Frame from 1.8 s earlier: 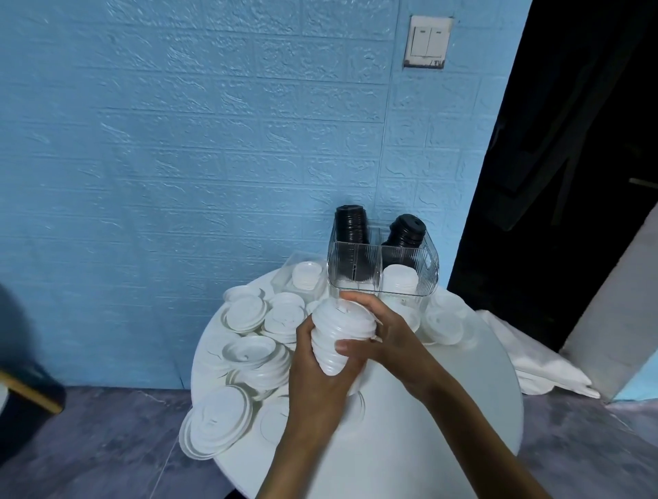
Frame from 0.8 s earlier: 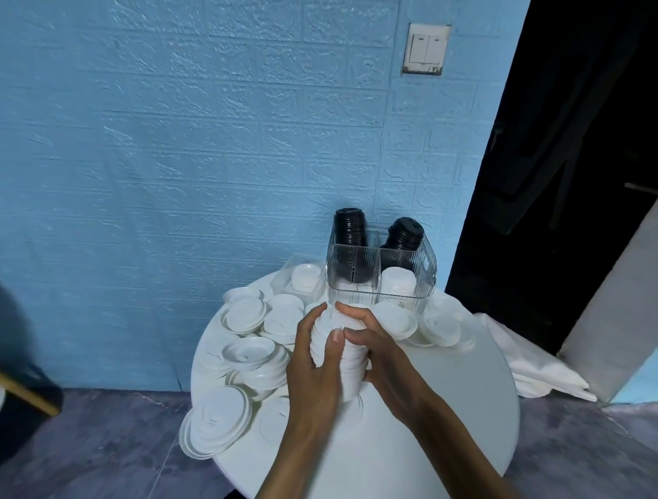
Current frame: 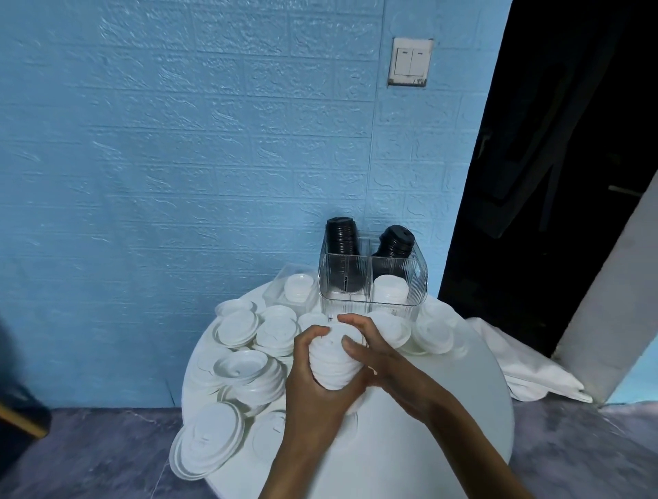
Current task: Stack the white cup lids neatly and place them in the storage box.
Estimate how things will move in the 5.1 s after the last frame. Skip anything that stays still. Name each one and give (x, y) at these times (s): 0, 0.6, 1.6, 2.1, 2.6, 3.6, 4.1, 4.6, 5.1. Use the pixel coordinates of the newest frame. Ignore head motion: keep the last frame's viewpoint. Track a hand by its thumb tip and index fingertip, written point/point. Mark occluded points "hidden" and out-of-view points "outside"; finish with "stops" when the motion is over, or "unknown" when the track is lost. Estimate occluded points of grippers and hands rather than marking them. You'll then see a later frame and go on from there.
tall stack of white cup lids: (335, 358) (334, 357) (329, 355) (327, 360) (335, 362) (407, 390) (407, 398) (402, 401) (396, 396)
white cup lid: hidden (359, 324) (333, 326) (328, 347) hidden hidden hidden hidden hidden
white cup lid: (434, 334) (434, 334) (434, 334) (434, 334) (436, 336) (439, 338) (433, 353) (410, 388) (400, 386)
left hand: (373, 374)/(332, 332) (367, 376)/(329, 333) (370, 369)/(319, 318) (356, 374)/(325, 327) (373, 378)/(331, 340) (456, 422)/(402, 364) (458, 441)/(400, 366) (443, 438)/(389, 370) (419, 427)/(391, 357)
right hand: (336, 335)/(334, 322) (362, 333)/(372, 315) (328, 341)/(331, 314) (316, 364)/(314, 341) (380, 319)/(388, 305) (421, 346)/(439, 317) (419, 359)/(430, 322) (386, 409)/(396, 356) (384, 406)/(386, 368)

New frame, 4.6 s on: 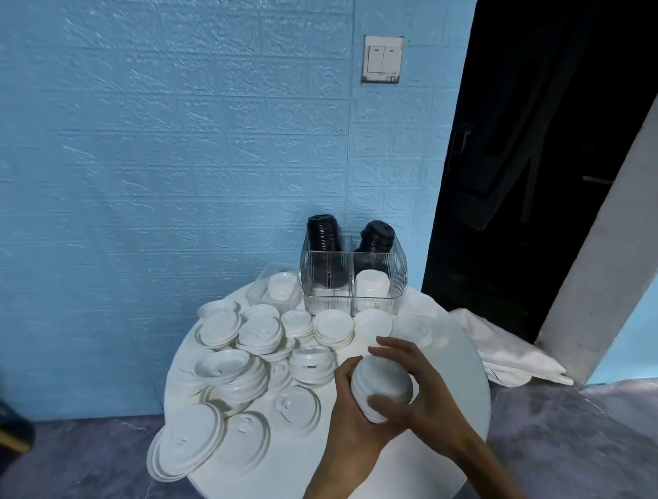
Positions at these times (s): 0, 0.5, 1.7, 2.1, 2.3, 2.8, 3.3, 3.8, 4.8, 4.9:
white cup lid: (413, 329) (413, 329) (410, 326) (402, 340) (382, 366) (377, 373) hidden hidden hidden hidden
white cup lid: (437, 334) (437, 334) (437, 334) (437, 334) (437, 334) (437, 334) (431, 335) (427, 335) (384, 362) (382, 366)
left hand: (420, 424)/(368, 362) (399, 415)/(369, 349) (373, 378)/(378, 371) (372, 374)/(375, 355) (373, 369)/(375, 352) (382, 377)/(365, 344) (379, 381)/(373, 365) (380, 378)/(373, 362) (394, 390)/(359, 348) (394, 389)/(362, 344)
right hand: (364, 399)/(373, 347) (363, 396)/(365, 360) (399, 339)/(412, 317) (400, 359)/(408, 331) (378, 389)/(389, 357) (373, 406)/(379, 362) (406, 356)/(413, 329) (416, 348)/(416, 329) (383, 384)/(377, 367) (384, 388)/(375, 375)

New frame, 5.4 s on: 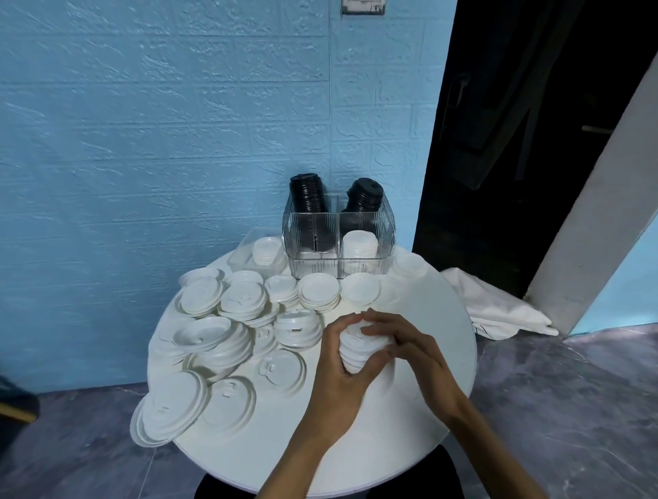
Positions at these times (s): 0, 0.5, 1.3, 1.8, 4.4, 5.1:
tall stack of white cup lids: (364, 350) (367, 344) (366, 343) (362, 347) (349, 227) (306, 4)
white cup lid: (409, 265) (416, 266) (415, 266) (367, 317) hidden hidden
left hand: (385, 350)/(361, 318) (387, 355)/(363, 322) (385, 353)/(360, 320) (391, 351)/(349, 311) (344, 208)/(345, 202) (292, 2)/outside
right hand: (389, 344)/(363, 332) (413, 271)/(414, 260) (401, 269)/(415, 257) (370, 334)/(373, 305) (371, 212)/(357, 209) outside

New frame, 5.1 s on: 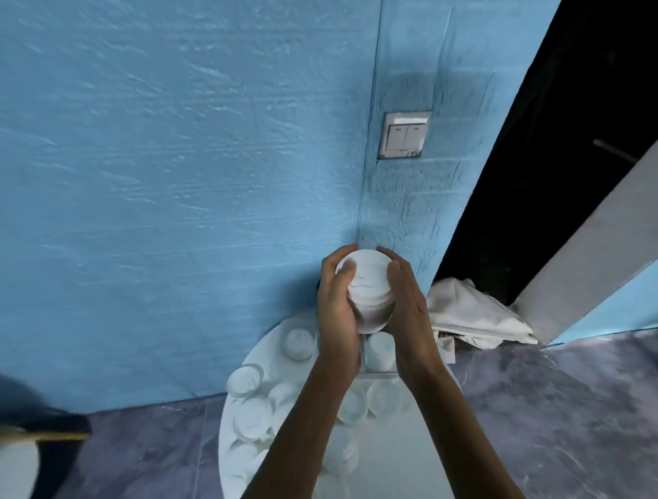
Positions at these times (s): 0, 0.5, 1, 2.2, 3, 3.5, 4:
tall stack of white cup lids: (368, 288) (376, 290) (387, 311) (392, 333) (386, 332) stops
left hand: (351, 267)/(361, 252) (371, 267)/(364, 268) (379, 300)/(379, 297) (386, 317)/(386, 316) (381, 318)/(374, 313) (385, 317)/(379, 312) (388, 322)/(380, 311)
right hand: (389, 265)/(375, 249) (385, 275)/(381, 263) (395, 299)/(392, 290) (402, 320)/(399, 319) (396, 322)/(393, 317) (397, 323)/(396, 313) (393, 328)/(392, 312)

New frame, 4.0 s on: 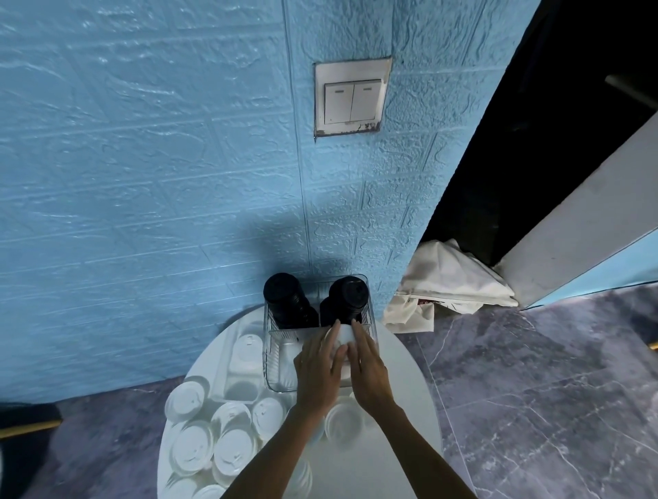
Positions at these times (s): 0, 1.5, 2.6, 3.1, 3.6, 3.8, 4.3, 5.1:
left hand: (343, 341)/(338, 320) (327, 480)/(328, 444) outside/(325, 488) outside outside outside outside outside
right hand: (352, 343)/(353, 321) (335, 475)/(335, 440) outside/(337, 470) outside/(342, 490) outside/(343, 494) outside/(337, 492) outside/(328, 496) outside

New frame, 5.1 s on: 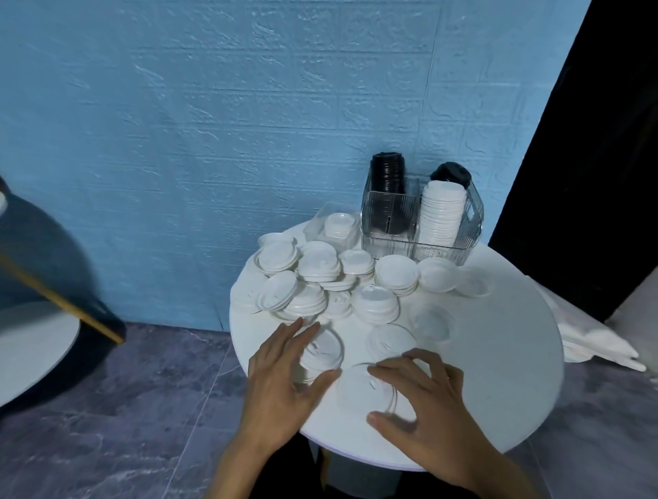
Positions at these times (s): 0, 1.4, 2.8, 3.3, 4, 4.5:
white sip lid: (320, 349) (323, 333) (323, 333) (323, 333) (323, 333) (323, 327)
large white cup lid: (298, 368) (286, 351) stops
flat white cup lid: (365, 391) (381, 387) (374, 380) (373, 378) (372, 377) (365, 381)
white cup lid with tab: (392, 344) (378, 378) (380, 371) (375, 370) hidden hidden
left hand: (337, 372)/(317, 322) (403, 427)/(367, 339) (396, 412)/(361, 332) (391, 393)/(368, 347) (389, 389)/(366, 361) (389, 391)/(371, 366)
right hand: (368, 420)/(369, 377) (377, 412)/(366, 371) (381, 361)/(388, 348) (371, 357)/(371, 349) (312, 334)/(320, 304) (310, 330)/(321, 312)

